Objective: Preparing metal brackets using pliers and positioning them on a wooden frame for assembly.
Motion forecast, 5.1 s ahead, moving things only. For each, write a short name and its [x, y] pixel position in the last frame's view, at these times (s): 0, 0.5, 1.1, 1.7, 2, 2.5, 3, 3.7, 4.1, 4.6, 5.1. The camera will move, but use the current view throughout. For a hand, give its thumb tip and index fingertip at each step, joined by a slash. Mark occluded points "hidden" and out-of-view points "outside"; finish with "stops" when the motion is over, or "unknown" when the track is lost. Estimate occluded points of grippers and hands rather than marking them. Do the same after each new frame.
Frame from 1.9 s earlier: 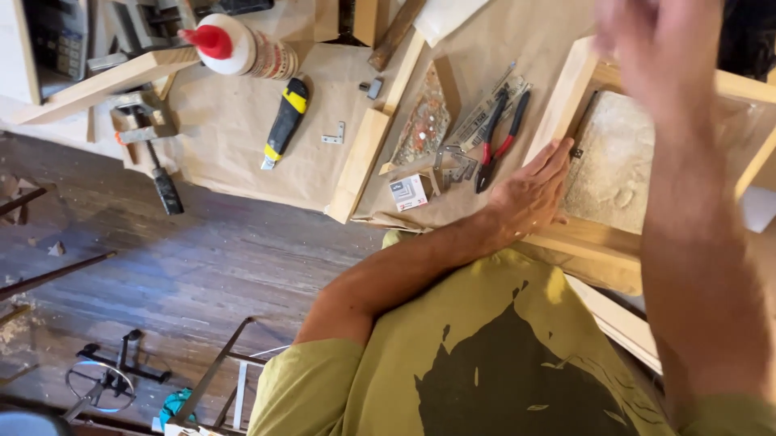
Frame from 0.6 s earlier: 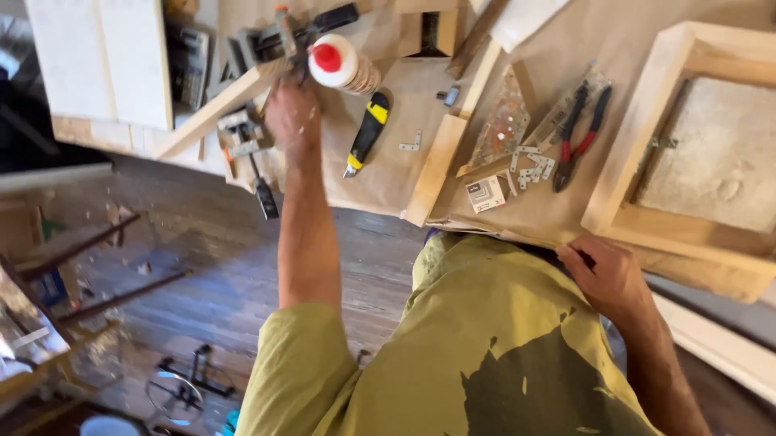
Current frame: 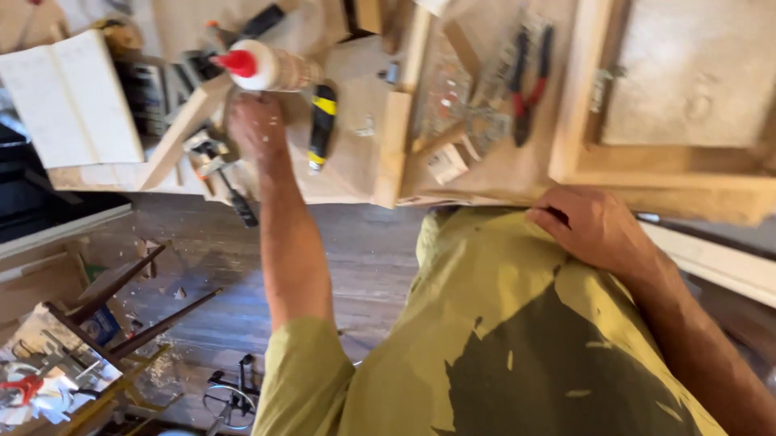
blue pencil: [281, 141] [302, 177] [639, 130] [742, 73] [750, 72] [765, 65] [757, 59] [749, 56] [755, 57] [708, 80] [698, 100]
metal bracket with holes: [614, 73] [614, 73] [614, 73] [612, 74] [607, 74] [604, 82] [595, 87] [594, 80] [594, 83] stops
left hand: [259, 100]/[257, 105] [319, 189]/[317, 203] [644, 180]/[634, 170] [640, 114]/[629, 75] [652, 105]/[626, 76] [604, 93]/[617, 80] [602, 124]/[612, 83] [609, 118]/[615, 88] [602, 124]/[610, 86] [597, 125]/[610, 90] [595, 126]/[595, 108]
right hand: [534, 214]/[543, 219] [619, 215]/[624, 211] [641, 162]/[653, 131] [741, 73]/[752, 59] [747, 69]/[758, 58] [768, 62]/[773, 49] [764, 69]/[767, 55] [755, 70]/[757, 56] [761, 71]/[761, 59] [719, 91]/[717, 76] [709, 113]/[706, 99]

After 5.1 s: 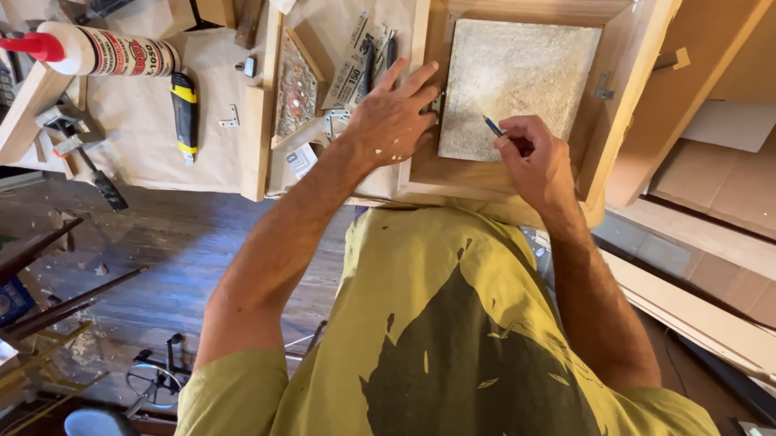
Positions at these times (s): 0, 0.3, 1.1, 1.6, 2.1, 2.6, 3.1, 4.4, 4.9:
blue pencil: [495, 128] [494, 126] [481, 121] [485, 123] [476, 110] [458, 105] [451, 101] [445, 102] [444, 107]
left hand: [424, 141]/[428, 123] [421, 110]/[437, 100] [424, 101]/[446, 63] [405, 107]/[433, 93] [409, 113]/[433, 90] [424, 131]/[437, 97] stops
right hand: [501, 141]/[502, 128] [498, 140]/[500, 127] [485, 136]/[488, 123] [488, 138]/[491, 127] [481, 124]/[481, 113] [473, 111]/[465, 109] [474, 109]/[467, 111] [474, 108]/[463, 109] [470, 111]/[460, 111]

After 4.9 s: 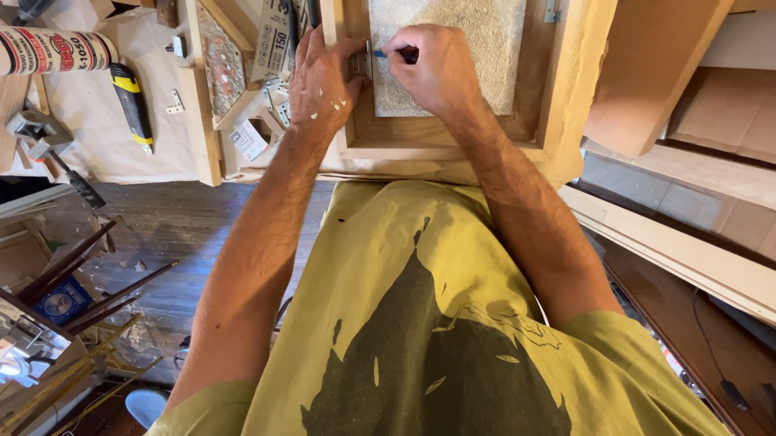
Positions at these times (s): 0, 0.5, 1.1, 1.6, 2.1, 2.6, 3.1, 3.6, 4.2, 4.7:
blue pencil: [382, 53] [382, 45] outside outside outside outside outside outside hidden hidden
pliers with red and black handles: [303, 22] [303, 22] [303, 22] [310, 81] [384, 109] [489, 148] [480, 187] [339, 206] [302, 186] [296, 192]
metal bracket with holes: [366, 61] [367, 61] [365, 69] [362, 64] [358, 59] [346, 87] [265, 136] [167, 145] [197, 140] [230, 132]
left hand: [362, 84]/[361, 42] [364, 85]/[363, 44] [354, 87]/[361, 41] [346, 65]/[343, 41] [341, 78]/[362, 26] [337, 75]/[336, 79] [277, 114]/[253, 133] [175, 124]/[153, 142] [170, 139]/[142, 155] [185, 178]/[185, 155]
right hand: [392, 49]/[383, 51] [393, 41]/[385, 47] outside [312, 56]/[292, 43] unknown

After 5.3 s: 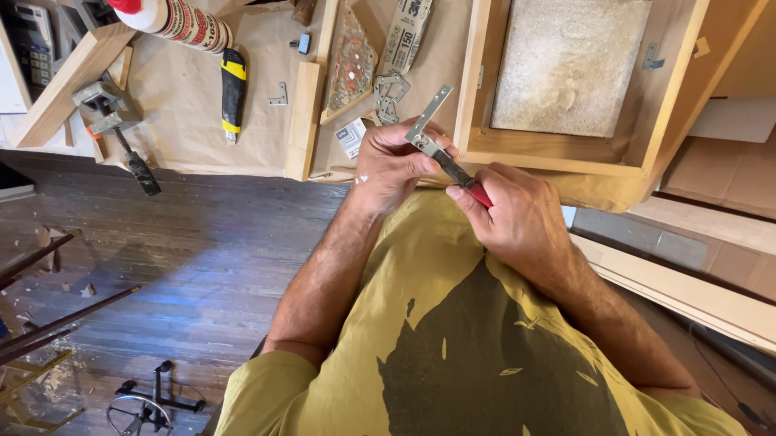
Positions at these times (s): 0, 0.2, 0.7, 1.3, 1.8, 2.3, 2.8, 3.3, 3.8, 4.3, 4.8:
pliers with red and black handles: [468, 183] [468, 183] [466, 183] [473, 180] [480, 180] [482, 180] [489, 166] [503, 173] [508, 168] [504, 163] [491, 162]
metal bracket with holes: [424, 125] [426, 124] [420, 116] [431, 114] [439, 114] [442, 113] [441, 116] [428, 162] [435, 159] [432, 155] [429, 155]
left hand: [441, 167]/[443, 143] [443, 169]/[443, 145] [435, 158]/[432, 138] [444, 154]/[443, 134] [451, 154]/[452, 135] [453, 153]/[455, 135] [449, 165]/[435, 136] [462, 180]/[423, 159] [474, 169]/[447, 157] [473, 160]/[443, 153] [461, 156]/[429, 151]
right hand: [457, 187]/[479, 196] [460, 188]/[482, 203] [462, 205]/[480, 212] [460, 201]/[473, 195] [470, 198]/[476, 212] [472, 198]/[480, 211] [497, 185]/[513, 180] [513, 152]/[542, 154] [535, 144]/[555, 150] [530, 140]/[560, 156] [528, 153]/[532, 164]

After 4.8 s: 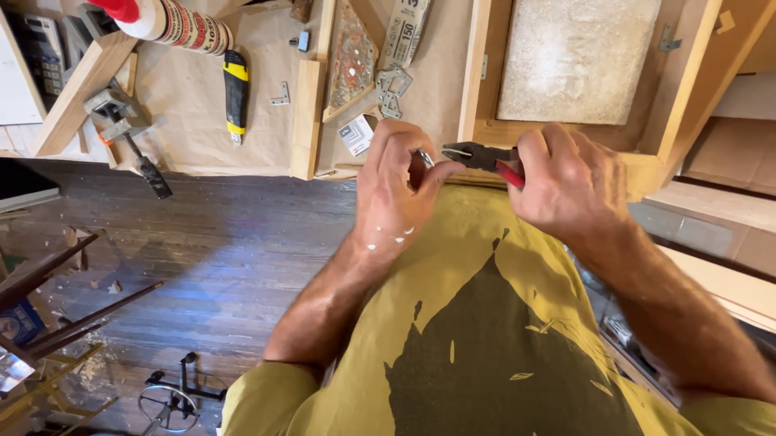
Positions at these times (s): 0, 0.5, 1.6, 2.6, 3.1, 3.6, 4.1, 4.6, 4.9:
pliers with red and black handles: [495, 161] [512, 176] [511, 222] [512, 246] [505, 282] [493, 308] [485, 290] [489, 310] [498, 317]
metal bracket with holes: [429, 157] [432, 186] [440, 244] [447, 249] [445, 313] [435, 352] [431, 312] [431, 343] [449, 352]
left hand: [461, 159]/[428, 155] [433, 194]/[412, 187] [436, 227]/[520, 222] [440, 249]/[479, 229] [440, 311]/[489, 268] [433, 345]/[487, 282] [431, 306]/[489, 273] [431, 332]/[485, 314] [449, 340]/[505, 312]
right hand: [532, 151]/[537, 162] [556, 145]/[571, 159] [526, 193]/[578, 197] [516, 258]/[530, 243] [516, 272]/[518, 260] [501, 289]/[503, 277] [502, 286]/[493, 275] [490, 302]/[489, 281] [498, 297]/[511, 295]

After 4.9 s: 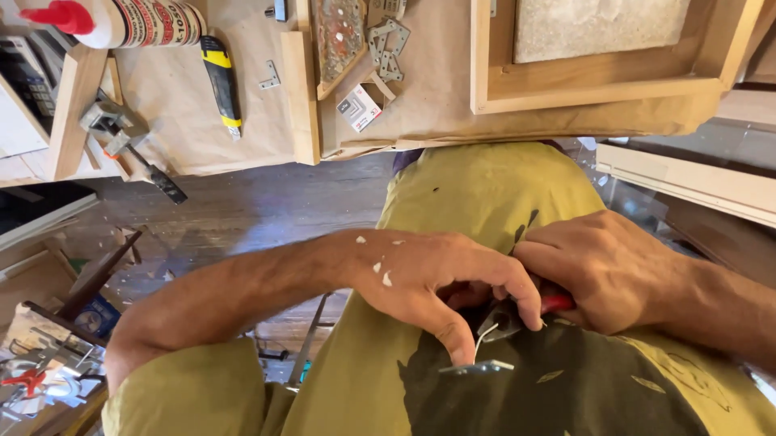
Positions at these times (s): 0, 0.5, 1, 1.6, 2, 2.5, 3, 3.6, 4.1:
pliers with red and black handles: [527, 309] [520, 272] [513, 177] [457, 169] [448, 171] [448, 171] [461, 174] [454, 206] [469, 214]
metal bracket with holes: [477, 361] [462, 292] [459, 140] [419, 133] [409, 137] [414, 136] [400, 168] [398, 194] [401, 189]
left hand: [472, 366]/[532, 324] [440, 275]/[500, 256] [467, 161]/[453, 141] [445, 161]/[417, 128] [435, 171]/[407, 134] [438, 170]/[411, 137] [412, 187]/[401, 160] [398, 186]/[412, 197] [392, 185]/[403, 202]
right hand: [525, 289]/[540, 282] [534, 261]/[545, 254] [525, 190]/[547, 187] [463, 184]/[482, 179] [452, 186]/[472, 185] [446, 182]/[465, 183] [468, 184]/[486, 183] [471, 217]/[479, 220] [492, 226]/[492, 230]

